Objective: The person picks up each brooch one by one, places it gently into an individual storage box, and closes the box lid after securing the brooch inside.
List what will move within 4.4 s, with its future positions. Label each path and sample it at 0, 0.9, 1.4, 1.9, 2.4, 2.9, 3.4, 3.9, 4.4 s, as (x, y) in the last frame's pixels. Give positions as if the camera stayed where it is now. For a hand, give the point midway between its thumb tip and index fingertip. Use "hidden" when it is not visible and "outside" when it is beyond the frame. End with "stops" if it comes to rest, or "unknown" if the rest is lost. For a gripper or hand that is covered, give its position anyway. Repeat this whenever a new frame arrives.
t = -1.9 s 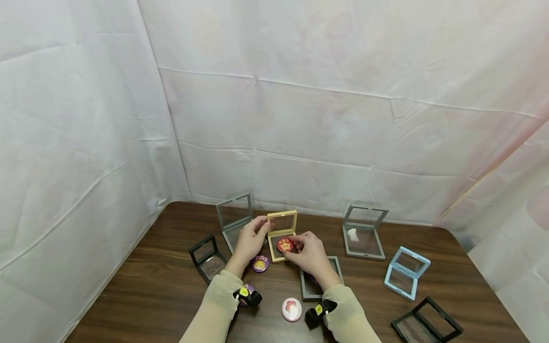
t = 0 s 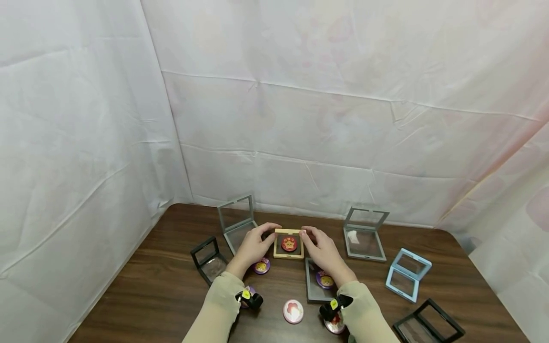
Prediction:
right hand: (300, 232) (299, 243) stops

